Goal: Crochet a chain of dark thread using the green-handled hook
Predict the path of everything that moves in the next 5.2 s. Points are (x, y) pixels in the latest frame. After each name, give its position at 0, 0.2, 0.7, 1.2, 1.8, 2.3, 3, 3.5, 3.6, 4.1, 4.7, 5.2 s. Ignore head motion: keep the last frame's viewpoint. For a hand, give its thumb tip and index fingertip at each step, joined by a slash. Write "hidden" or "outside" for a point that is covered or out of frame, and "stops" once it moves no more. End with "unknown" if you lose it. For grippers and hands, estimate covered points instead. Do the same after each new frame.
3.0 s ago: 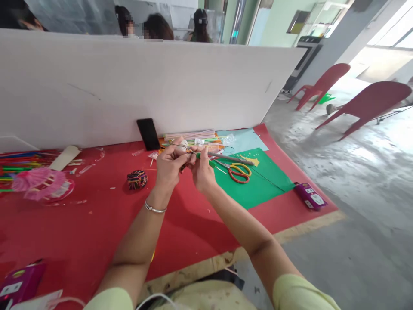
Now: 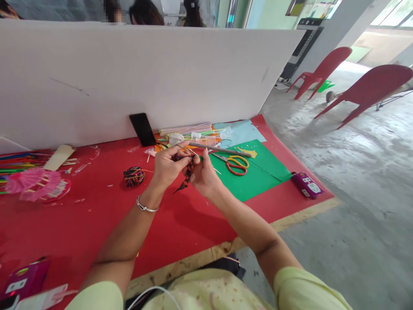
green-handled crochet hook: (201, 158) (195, 158) (195, 156) (204, 152) (206, 177) (206, 181) (208, 169) (200, 160) (198, 160) (205, 164) (209, 170) (216, 173)
dark multicolored crochet chain: (187, 175) (188, 170) (187, 175) (189, 177) (189, 167) (187, 171) (188, 179) (193, 175) (189, 172) (190, 172) (185, 179) (189, 186)
left hand: (193, 158)/(190, 153) (193, 158)/(190, 148) (187, 167)/(191, 152) (190, 171)/(194, 161) (192, 162)/(189, 152) (189, 168)/(190, 159) (189, 173)/(191, 169) (192, 161)/(192, 151) (190, 159)/(191, 148) (183, 169)/(187, 159) (181, 176)/(189, 169) (185, 180)/(192, 174)
right hand: (203, 145)/(196, 164) (197, 143)/(190, 160) (195, 144)/(196, 164) (191, 152)/(188, 161) (184, 172)/(194, 172) (185, 178)/(192, 173) (191, 168)/(197, 178) (200, 146)/(197, 167) (200, 146)/(194, 165) (197, 154)/(192, 165) (195, 175)/(197, 176) (200, 178)/(199, 180)

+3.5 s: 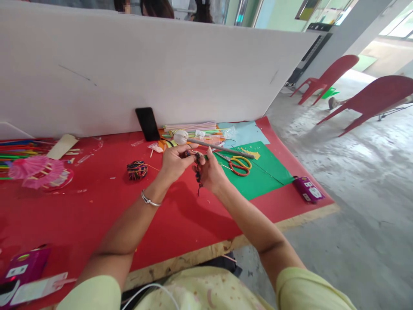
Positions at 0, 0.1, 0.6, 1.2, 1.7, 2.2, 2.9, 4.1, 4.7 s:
green-handled crochet hook: (206, 158) (204, 157) (212, 161) (216, 167) (223, 171) (227, 168) (210, 162) (207, 161) (203, 162)
dark multicolored crochet chain: (198, 171) (195, 169) (196, 168) (191, 175) (194, 182) (195, 182) (198, 168) (193, 168) (194, 167)
left hand: (198, 157)/(199, 148) (196, 156)/(197, 145) (189, 165)/(193, 155) (187, 172)/(194, 166) (191, 176)/(198, 171) (193, 178)/(200, 173) (194, 166)/(198, 157) (193, 162)/(197, 148) (191, 162)/(193, 146)
right hand: (207, 144)/(202, 164) (207, 143)/(199, 162) (205, 151)/(198, 162) (202, 171)/(203, 173) (207, 175)/(205, 177) (211, 171)/(210, 179) (208, 152)/(198, 161) (211, 148)/(203, 165) (210, 148)/(198, 164)

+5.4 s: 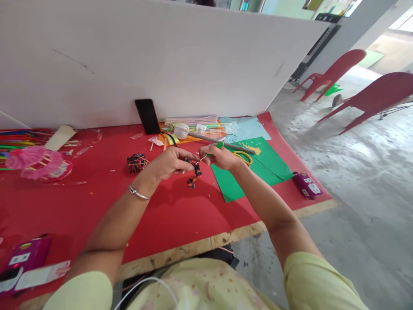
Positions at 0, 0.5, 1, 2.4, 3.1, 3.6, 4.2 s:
green-handled crochet hook: (212, 151) (215, 155) (207, 179) (213, 182) (212, 159) (205, 154) (212, 156)
dark multicolored crochet chain: (196, 173) (196, 173) (197, 166) (196, 166) (202, 168) (197, 157) (189, 164)
left hand: (193, 170)/(198, 163) (194, 169)/(199, 163) (198, 163)/(200, 156) (195, 165)/(198, 163) (201, 163)/(204, 155) (193, 154)/(195, 139) (187, 161)/(193, 151)
right hand: (200, 148)/(207, 162) (197, 157)/(208, 167) (192, 167)/(203, 171) (196, 169)/(204, 171) (213, 142)/(210, 167) (209, 142)/(201, 157) (209, 146)/(198, 163)

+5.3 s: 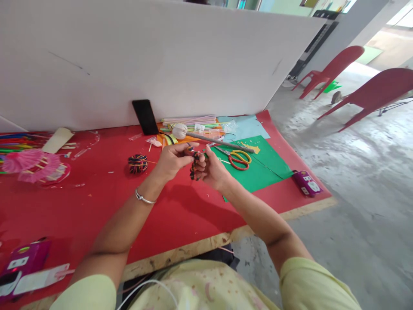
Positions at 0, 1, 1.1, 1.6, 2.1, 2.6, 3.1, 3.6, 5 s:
green-handled crochet hook: (206, 156) (210, 158) (210, 159) (215, 159) (203, 154) (201, 153) (202, 153) (193, 149) (194, 148)
dark multicolored crochet chain: (194, 165) (184, 167) (183, 166) (182, 174) (192, 159) (188, 155) (190, 155) (185, 156) (189, 153)
left hand: (194, 159)/(198, 148) (181, 164)/(191, 157) (180, 164)/(190, 157) (179, 171)/(190, 168) (191, 153)/(190, 143) (183, 143)/(184, 143) (188, 151)/(186, 143) (179, 159)/(184, 149) (185, 154)/(184, 143)
right hand: (205, 141)/(203, 162) (192, 157)/(196, 161) (192, 160)/(196, 161) (198, 165)/(204, 170) (200, 140)/(191, 155) (196, 141)/(188, 152) (201, 139)/(190, 151) (191, 133)/(194, 157) (188, 133)/(196, 153)

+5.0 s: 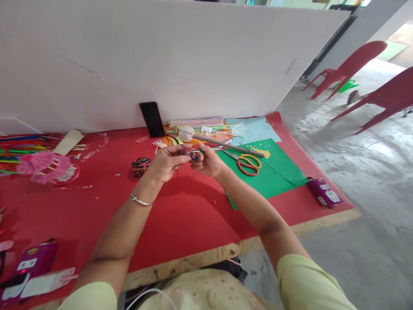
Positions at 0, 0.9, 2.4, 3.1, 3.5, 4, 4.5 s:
green-handled crochet hook: (200, 152) (194, 150) (203, 144) (191, 152) (194, 165) stops
dark multicolored crochet chain: (196, 158) (189, 155) (189, 165) (176, 153) (177, 150) (178, 157) (181, 155)
left hand: (192, 159)/(191, 148) (188, 159)/(188, 147) (187, 158)/(187, 146) (183, 150)/(176, 139) (179, 149)/(178, 142) (180, 148)/(174, 138) (178, 158)/(180, 146)
right hand: (195, 136)/(203, 158) (185, 140)/(196, 153) (189, 141)/(193, 155) (181, 148)/(181, 155) (177, 159)/(178, 156) (178, 159)/(177, 158) (179, 168)/(178, 160)

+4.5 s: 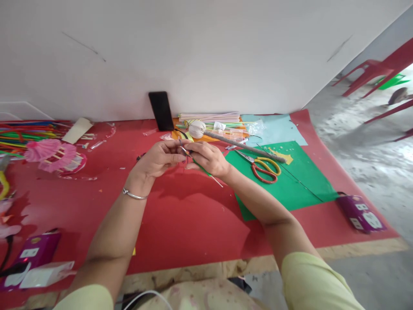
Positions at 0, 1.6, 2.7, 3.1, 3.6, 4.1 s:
green-handled crochet hook: (204, 170) (205, 146) (199, 146) (205, 145) (206, 148) (201, 147)
dark multicolored crochet chain: (189, 155) (191, 161) (188, 154) (187, 158) (182, 164) (191, 161)
left hand: (186, 158)/(189, 144) (189, 150)/(185, 140) (193, 146)/(187, 136) (186, 154)/(189, 141) (182, 155)/(186, 143) (187, 153)/(190, 141)
right hand: (186, 169)/(185, 159) (199, 136)/(191, 151) (201, 130)/(191, 150) (200, 136)/(191, 147) (199, 149)/(194, 156) (197, 131)/(197, 153)

